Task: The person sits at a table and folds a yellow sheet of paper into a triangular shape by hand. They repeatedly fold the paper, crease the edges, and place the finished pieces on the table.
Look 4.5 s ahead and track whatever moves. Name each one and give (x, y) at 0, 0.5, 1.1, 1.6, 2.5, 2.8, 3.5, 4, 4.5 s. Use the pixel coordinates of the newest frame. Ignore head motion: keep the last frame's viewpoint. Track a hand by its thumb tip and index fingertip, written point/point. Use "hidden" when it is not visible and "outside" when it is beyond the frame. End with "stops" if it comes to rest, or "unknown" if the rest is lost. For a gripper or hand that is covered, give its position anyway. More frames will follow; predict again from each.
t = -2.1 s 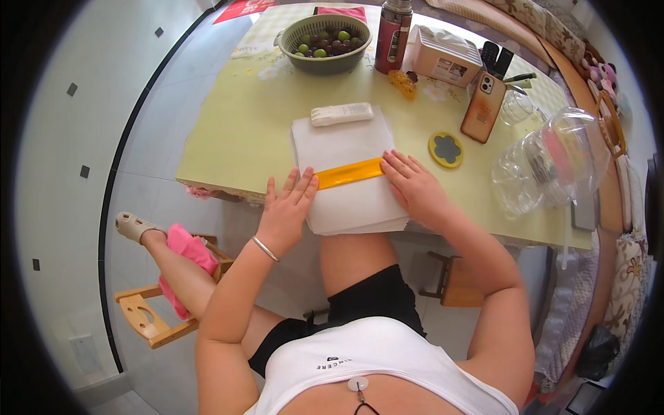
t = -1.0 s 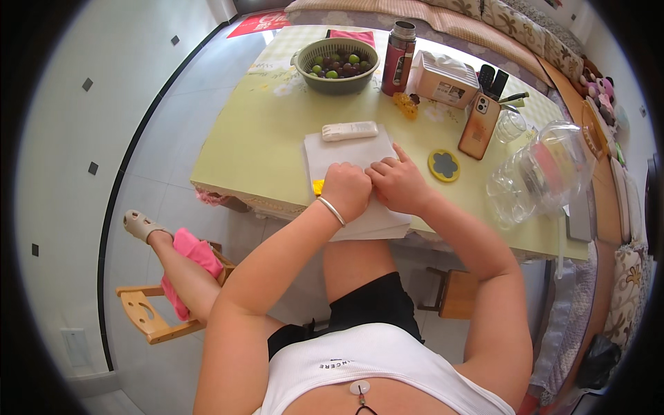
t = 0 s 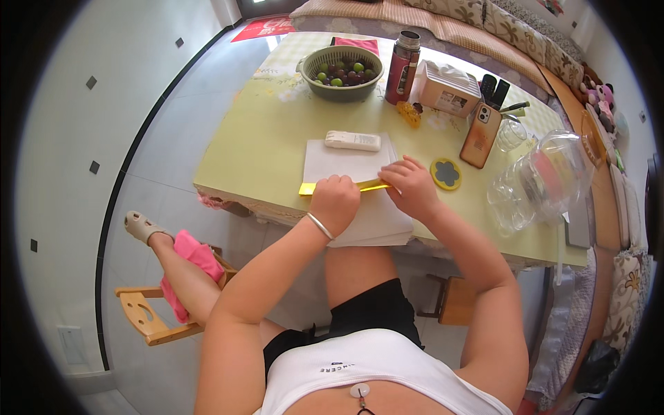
gold foil paper sheet with white back: (361, 186) (340, 174) (356, 164) (350, 178) (350, 180) (349, 179) (357, 196) (362, 203) (362, 196)
left hand: (345, 191)/(343, 193) (334, 170)/(344, 170) (343, 185)/(351, 183) (341, 244)/(346, 206) (338, 239)/(344, 205) (338, 236)/(343, 200) (347, 239)/(348, 207) (331, 238)/(333, 229) (336, 226)/(333, 222)
right hand: (389, 184)/(385, 169) (392, 183)/(392, 143) (391, 227)/(371, 196) (389, 229)/(376, 203) (384, 223)/(374, 201) (380, 225)/(371, 204) (399, 209)/(392, 202) (401, 226)/(394, 218) (393, 209)/(393, 203)

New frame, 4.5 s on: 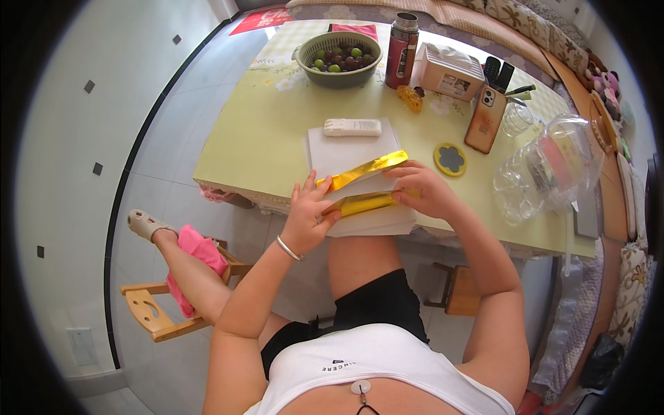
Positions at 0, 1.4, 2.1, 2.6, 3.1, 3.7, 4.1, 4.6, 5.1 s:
gold foil paper sheet with white back: (363, 185) (361, 183) (364, 179) (367, 180) (366, 180) (364, 183) (360, 182) (359, 177) (343, 170)
left hand: (337, 216)/(334, 212) (374, 226)/(358, 188) (377, 226)/(362, 184) (374, 227)/(365, 184) (375, 228)/(374, 186) (362, 234)/(349, 185) (337, 209)/(332, 183) (333, 182)/(336, 172) (359, 191)/(352, 193)
right hand: (396, 197)/(395, 191) (385, 171)/(392, 166) (394, 166)/(401, 167) (401, 169)/(407, 172) (400, 165)/(408, 165) (381, 223)/(389, 177) (398, 201)/(392, 177) (391, 201)/(390, 200) (379, 185)/(381, 166)

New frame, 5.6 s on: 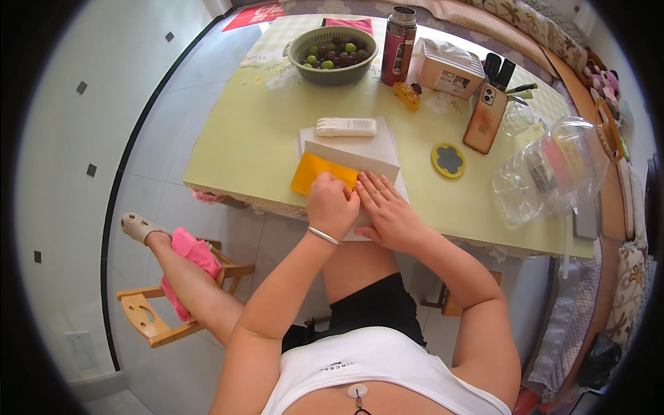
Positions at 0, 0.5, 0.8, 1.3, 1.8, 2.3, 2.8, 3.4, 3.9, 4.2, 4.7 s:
gold foil paper sheet with white back: (336, 171) (337, 180) (341, 190) (351, 192) (352, 194) (351, 194) (351, 195) (365, 203) stops
left hand: (352, 191)/(344, 197) (304, 198)/(312, 188) (315, 211)/(320, 205) (331, 212)/(334, 197) (330, 196)/(329, 174) (332, 193)/(330, 172) (336, 211)/(330, 200) (348, 201)/(350, 181) (349, 229)/(366, 207) (349, 232)/(366, 211) (331, 209)/(335, 198)
right hand: (357, 229)/(360, 183) (362, 241)/(342, 203) (381, 231)/(362, 207) (357, 215)/(366, 211) (361, 211)/(368, 207) (361, 208)/(351, 190) (362, 208)/(352, 184) (376, 193)/(358, 173) (380, 210)/(377, 172) (378, 222)/(377, 173) (388, 216)/(380, 179)

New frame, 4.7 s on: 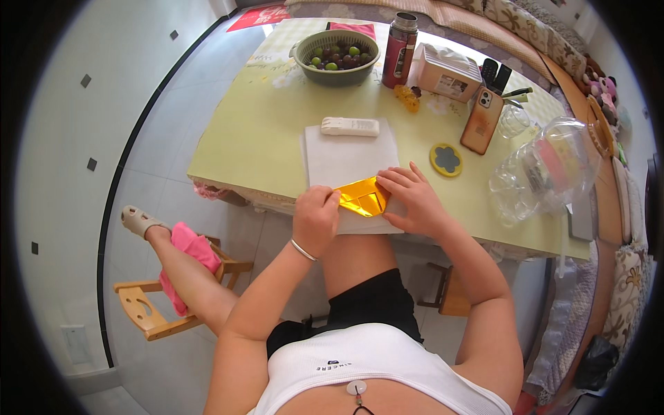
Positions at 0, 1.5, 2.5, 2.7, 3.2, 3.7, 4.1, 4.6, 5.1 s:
gold foil paper sheet with white back: (362, 196) (351, 190) (446, 123) (438, 118) (444, 134) (461, 169) (457, 169) (360, 107) (312, 101)
left hand: (334, 204)/(337, 193) (312, 200)/(311, 197) (305, 196)/(306, 186) (305, 199)/(306, 187) (301, 203)/(300, 190) (282, 240)/(279, 231) (215, 274)/(200, 260) (221, 277)/(200, 263) (219, 277)/(201, 266)
right hand: (388, 212)/(381, 176) (385, 189)/(383, 193) (443, 141)/(441, 139) (436, 134)/(430, 132) (442, 157)/(438, 153) (477, 198)/(473, 194) (488, 195)/(486, 191) (413, 125)/(409, 121) (344, 99)/(341, 102)

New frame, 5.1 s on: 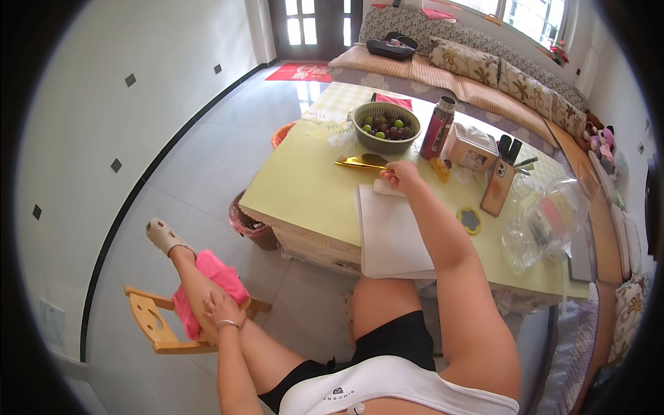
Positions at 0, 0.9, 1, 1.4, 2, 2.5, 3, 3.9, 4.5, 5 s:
gold foil paper sheet with white back: (363, 162) (440, 173) (456, 179) (456, 187) (452, 181) (459, 186) stops
left hand: (243, 309)/(225, 296) (239, 310)/(225, 298) (238, 311)/(224, 298) (236, 308)/(223, 298) (234, 307)/(222, 298) (235, 307)/(224, 298) (282, 285)/(278, 276) (365, 241)/(361, 237) (361, 227)/(353, 231) (359, 227)/(352, 232)
right hand: (387, 164)/(384, 166) (470, 171)/(469, 173) (481, 173)/(481, 174) (479, 172)/(478, 170) (450, 191)/(453, 185) (420, 244)/(415, 230) (426, 270)/(424, 259) (431, 231)/(431, 231) stops

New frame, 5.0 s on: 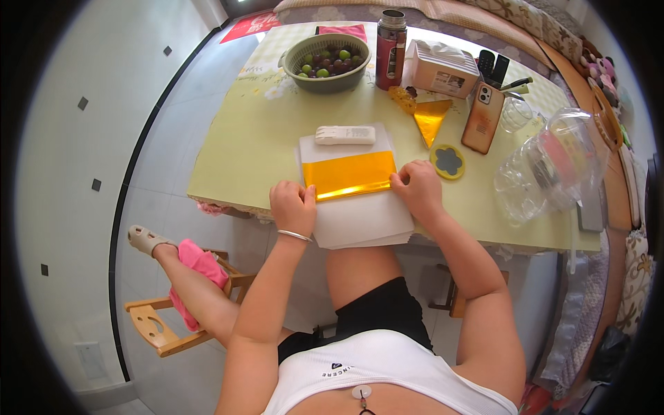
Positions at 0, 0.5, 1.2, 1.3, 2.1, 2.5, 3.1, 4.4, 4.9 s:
gold foil paper sheet with white back: (351, 175) (351, 171) (348, 175) (349, 175) (349, 178) (351, 181) (352, 187) (354, 188) (362, 184)
left hand: (311, 189)/(303, 197) (343, 214)/(351, 181) (313, 180)/(305, 154) (311, 181)/(304, 158) (311, 179)/(310, 173) (311, 184)/(309, 186) (311, 194)/(304, 196) (380, 232)/(359, 182) (356, 200)/(345, 189)
right hand: (395, 178)/(404, 182) (381, 182)/(384, 161) (390, 173)/(387, 155) (386, 174)/(388, 152) (390, 167)/(387, 159) (392, 163)/(393, 168) (392, 179)/(399, 186) (395, 197)/(392, 175) (392, 184)/(389, 176)

